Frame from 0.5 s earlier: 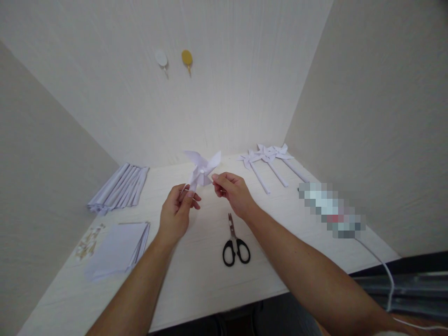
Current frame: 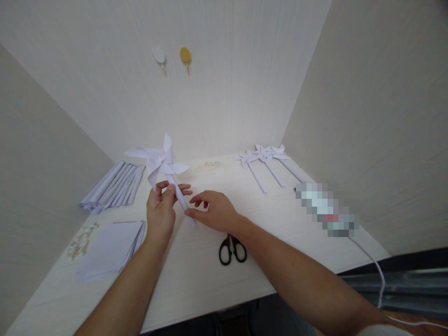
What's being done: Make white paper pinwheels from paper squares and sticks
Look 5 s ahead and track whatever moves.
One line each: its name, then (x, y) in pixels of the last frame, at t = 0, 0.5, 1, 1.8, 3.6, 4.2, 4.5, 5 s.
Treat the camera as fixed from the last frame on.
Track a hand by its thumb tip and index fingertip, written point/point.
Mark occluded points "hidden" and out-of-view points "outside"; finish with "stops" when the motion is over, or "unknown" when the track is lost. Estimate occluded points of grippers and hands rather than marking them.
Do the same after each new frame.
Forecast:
white paper pinwheel on a stick: (168, 172) (157, 174) (163, 174) (193, 165) hidden (273, 159) stops
left hand: (176, 184)/(170, 186) (170, 184)/(165, 187) (186, 184)/(185, 185) (185, 193)/(186, 188) (191, 202)/(190, 199) (191, 202)/(192, 199) (195, 199)/(190, 193) (137, 240)/(138, 233)
right hand: (185, 213)/(189, 207) (188, 213)/(189, 209) (197, 205)/(197, 203) (204, 199)/(208, 198) unknown

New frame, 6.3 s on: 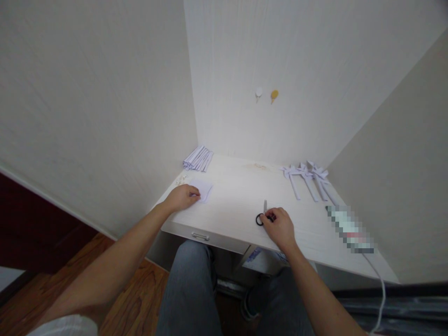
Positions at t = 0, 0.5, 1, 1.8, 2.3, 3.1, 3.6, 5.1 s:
white paper square: (202, 189) (233, 202) (248, 194) (270, 141) (272, 139) (275, 143) (276, 142) (277, 139)
left hand: (199, 197)/(200, 199) (228, 211)/(230, 212) (239, 200)/(241, 202) (265, 127)/(262, 132) (266, 128)/(263, 129) (271, 127)/(270, 133) (273, 127)/(272, 130) (271, 121)/(269, 124)
right hand: (262, 213)/(266, 218) (273, 210)/(275, 212) (261, 207)/(263, 197) (284, 139)/(286, 138) (285, 135)/(285, 137) (285, 136)/(288, 134) (284, 137)/(286, 134) (293, 129)/(292, 131)

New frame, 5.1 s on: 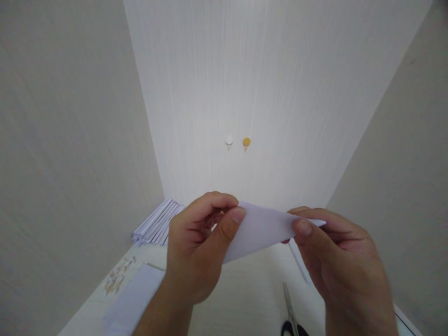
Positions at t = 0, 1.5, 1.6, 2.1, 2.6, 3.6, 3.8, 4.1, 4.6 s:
white paper square: (262, 230) (248, 194) (244, 193) (250, 202) (259, 218) (255, 220) (255, 218) (253, 211) (246, 194)
left hand: (243, 208)/(241, 211) (228, 196)/(225, 201) (225, 193)/(222, 199) (233, 199)/(228, 206) (242, 210)/(237, 219) (237, 208)/(236, 217) (236, 205)/(235, 215) (234, 201)/(231, 210) (224, 193)/(223, 202)
right hand: (289, 219)/(288, 222) (245, 228)/(244, 247) (244, 228)/(243, 246) (251, 227)/(247, 232) (269, 214)/(268, 227) (271, 214)/(266, 225) (264, 219)/(261, 231) (257, 223)/(252, 235) (251, 227)/(247, 244)

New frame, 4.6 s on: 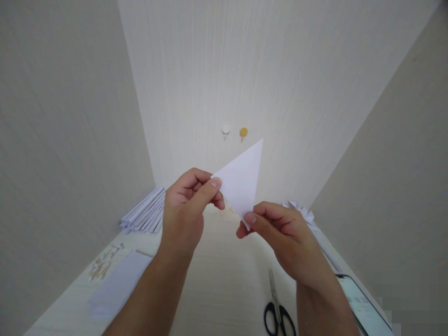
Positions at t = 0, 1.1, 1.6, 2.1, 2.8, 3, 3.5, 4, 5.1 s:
black-handled scissors: (276, 304) (276, 304) (276, 304) (276, 304) (282, 324) (281, 333) outside outside hidden
white paper square: (242, 181) (235, 199) (259, 216) (254, 236) outside hidden hidden hidden hidden
left hand: (220, 179)/(219, 188) (243, 196)/(240, 196) (244, 206)/(240, 209) (255, 217)/(253, 228) outside unknown
right hand: (245, 212)/(240, 228) (260, 208)/(260, 214) (272, 201)/(273, 209) (265, 202)/(264, 214) (277, 327)/outside outside/(288, 332) outside outside unknown

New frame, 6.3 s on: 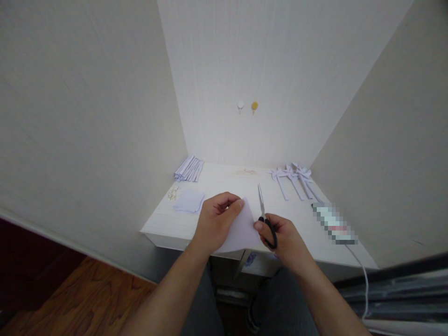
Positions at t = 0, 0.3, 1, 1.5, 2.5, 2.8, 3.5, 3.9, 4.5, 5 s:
black-handled scissors: (264, 219) (255, 222) (252, 222) (252, 222) (252, 222) (252, 222) hidden hidden hidden hidden
white paper square: (242, 232) (229, 222) (242, 212) (251, 208) (248, 208) (253, 210) (255, 223) (250, 219) (248, 218) (256, 229)
left hand: (243, 201)/(243, 209) (227, 196)/(227, 200) (232, 191)/(231, 196) (247, 213)/(243, 222) (226, 195)/(228, 209) (234, 205)/(232, 207) (244, 215)/(239, 210) (246, 210)/(229, 196) (242, 207)/(238, 209) (258, 218)/(257, 232)
right hand: (247, 220)/(260, 235) (253, 222)/(258, 223) (231, 234)/(231, 238) (244, 224)/(243, 228) (256, 223)/(256, 231) (261, 220)/(255, 223) (260, 219)/(262, 220) (260, 223)/(268, 197) (265, 240)/(256, 234) (265, 227)/(257, 223)

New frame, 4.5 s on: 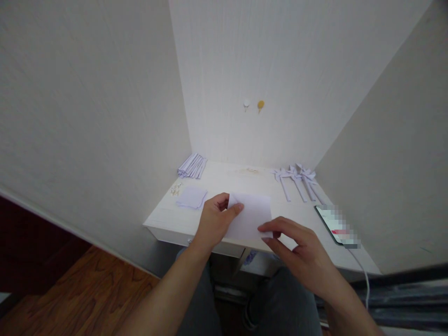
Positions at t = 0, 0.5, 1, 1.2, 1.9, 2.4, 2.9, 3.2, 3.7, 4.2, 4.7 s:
white paper square: (250, 216) (258, 226) (259, 244) (253, 228) (256, 226) (261, 230) (264, 232) (265, 235) (270, 229) stops
left hand: (244, 204)/(240, 207) (260, 215)/(259, 229) (256, 214)/(254, 227) (244, 200)/(242, 212) (256, 213)/(259, 215) (253, 214)/(262, 218) (260, 218)/(260, 217) (260, 218)/(259, 217) (257, 213)/(254, 212) stops
right hand: (266, 237)/(257, 232) (266, 225)/(258, 220) (274, 219)/(276, 220) (287, 230)/(276, 223) (270, 226)/(268, 226) (274, 222)/(276, 225) (274, 226)/(277, 228) (276, 227)/(282, 223) (282, 222)/(281, 222) (280, 224)/(284, 220) (279, 223)/(284, 219)

